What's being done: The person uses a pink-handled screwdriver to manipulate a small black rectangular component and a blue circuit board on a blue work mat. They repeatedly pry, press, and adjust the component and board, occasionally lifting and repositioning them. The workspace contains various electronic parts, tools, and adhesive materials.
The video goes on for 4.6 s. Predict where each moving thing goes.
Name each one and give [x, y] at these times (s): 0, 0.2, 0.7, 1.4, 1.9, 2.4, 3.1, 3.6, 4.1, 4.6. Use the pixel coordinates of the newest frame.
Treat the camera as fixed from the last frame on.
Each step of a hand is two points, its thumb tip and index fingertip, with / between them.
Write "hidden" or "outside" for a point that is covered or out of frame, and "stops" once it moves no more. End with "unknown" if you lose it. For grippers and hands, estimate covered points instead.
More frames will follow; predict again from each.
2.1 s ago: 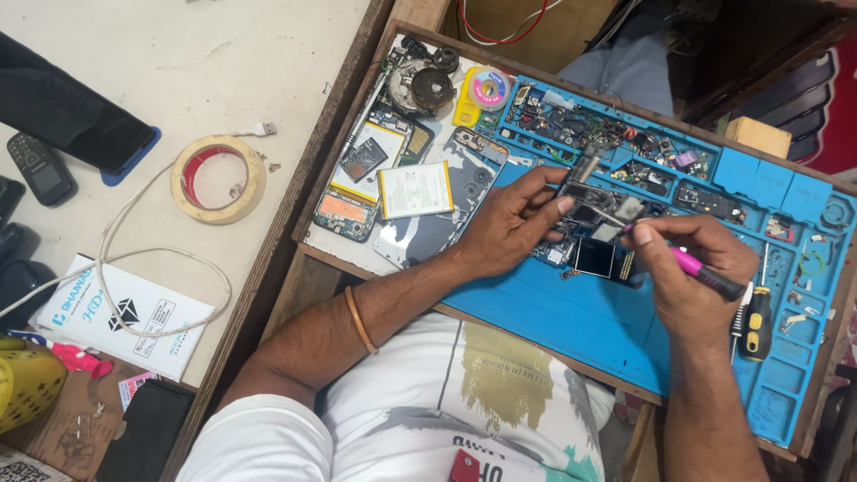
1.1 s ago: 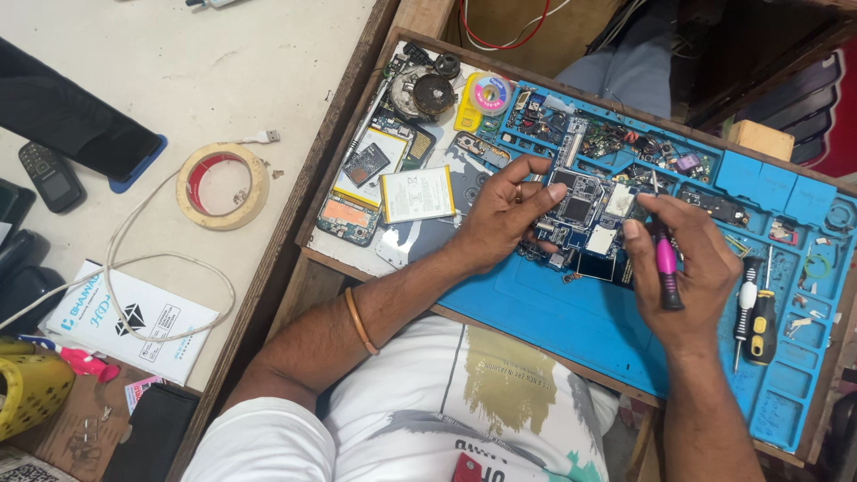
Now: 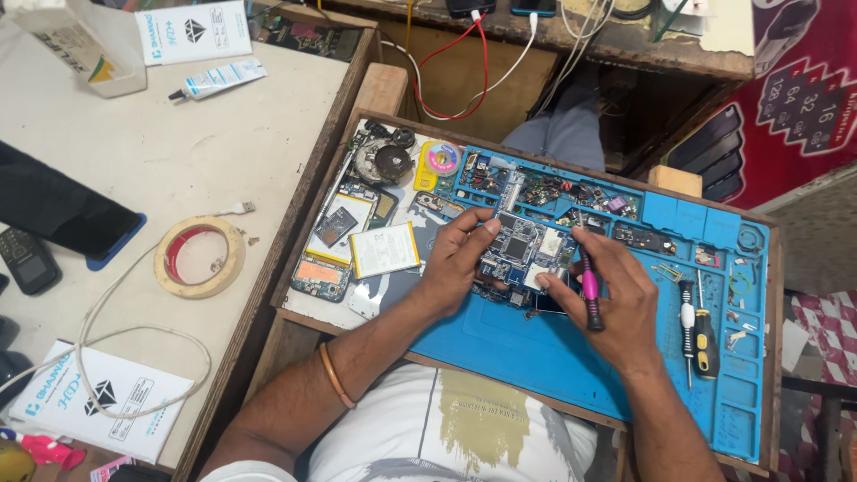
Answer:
blue circuit board: [528, 250] [526, 249] [516, 258] [528, 276] [522, 261] [538, 268] [549, 276] [547, 280] [538, 262] [532, 276]
pink-handled screwdriver: [588, 278] [588, 276] [605, 281] [594, 291] [602, 286] [619, 283] [631, 283] [632, 284] [624, 279] [609, 286]
left hand: [493, 223]/[507, 220] [491, 219]/[507, 220] [490, 216]/[505, 216] [515, 239]/[520, 238] [513, 239]/[516, 239] [533, 279]/[529, 256] [534, 301]/[541, 267] [535, 305]/[542, 276] [529, 287]/[530, 254] [479, 214]/[498, 221]
right hand: [543, 279]/[576, 230] [546, 274]/[575, 228] [575, 261]/[575, 238] [558, 277]/[562, 269] [561, 272]/[567, 273] [582, 257]/[582, 267] [593, 250]/[590, 252] [597, 251]/[588, 266] [590, 254]/[583, 258] [572, 263]/[573, 267]

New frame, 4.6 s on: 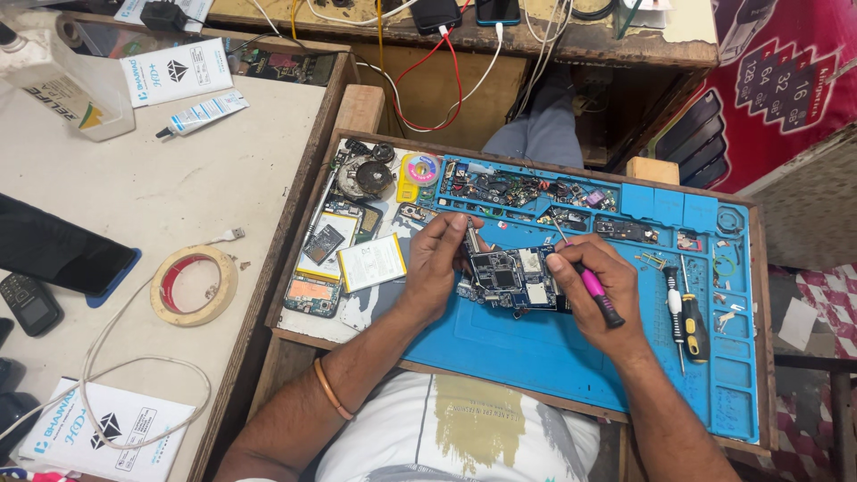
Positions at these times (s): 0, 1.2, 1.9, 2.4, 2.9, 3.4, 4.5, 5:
blue circuit board: [516, 277] [527, 249] [535, 250] [535, 247] [533, 257] [526, 251] [536, 251] [543, 232]
pink-handled screwdriver: [589, 281] [603, 276] [613, 272] [614, 273] [609, 277] [600, 275] [615, 273] [618, 275]
left hand: [460, 221]/[480, 227] [504, 260]/[505, 248] [516, 292]/[519, 255] [513, 287]/[513, 261] [512, 283]/[511, 263] [501, 258]/[505, 249] [513, 295]/[517, 249] [502, 262]/[501, 255]
right hand: [552, 261]/[554, 265] [565, 253]/[565, 259] [578, 246]/[577, 256] [578, 246]/[576, 257] [569, 250]/[575, 260] [560, 259]/[562, 261] [579, 250]/[578, 264] [581, 255]/[580, 270]

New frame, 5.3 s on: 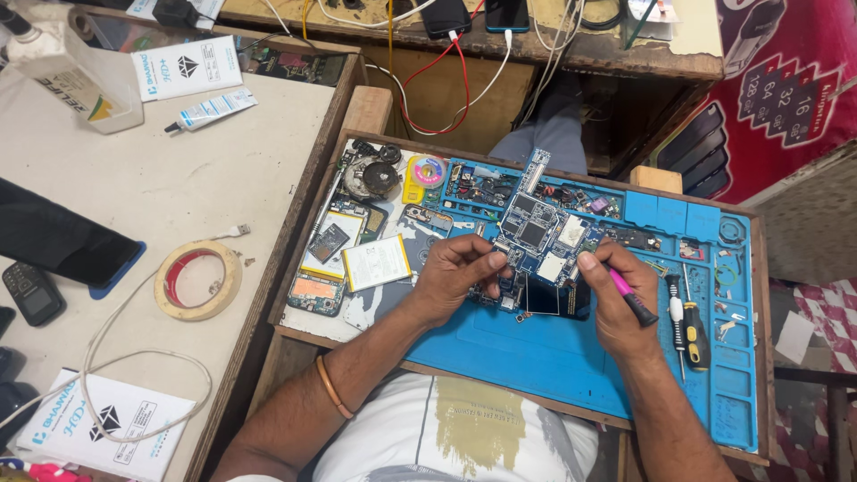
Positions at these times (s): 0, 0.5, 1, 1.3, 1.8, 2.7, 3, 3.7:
blue circuit board: [544, 237] [541, 238] [543, 235] [545, 234] [542, 236] [538, 231] [527, 240] [523, 244]
pink-handled screwdriver: [619, 281] [614, 281] [617, 276] [616, 277] [617, 277] [616, 265] [588, 289] [577, 297]
left hand: [497, 259]/[500, 263] [496, 258]/[493, 268] [498, 260]/[507, 264] [495, 255]/[509, 259] [496, 261]/[503, 266] [485, 247]/[493, 246] [477, 239]/[485, 243] [483, 242]/[492, 244]
right hand: [583, 261]/[582, 275] [578, 261]/[573, 277] [582, 255]/[579, 269] [583, 255]/[577, 270] [583, 253]/[580, 271] [580, 251]/[585, 236] [540, 287]/[568, 249] [557, 277]/[553, 254]

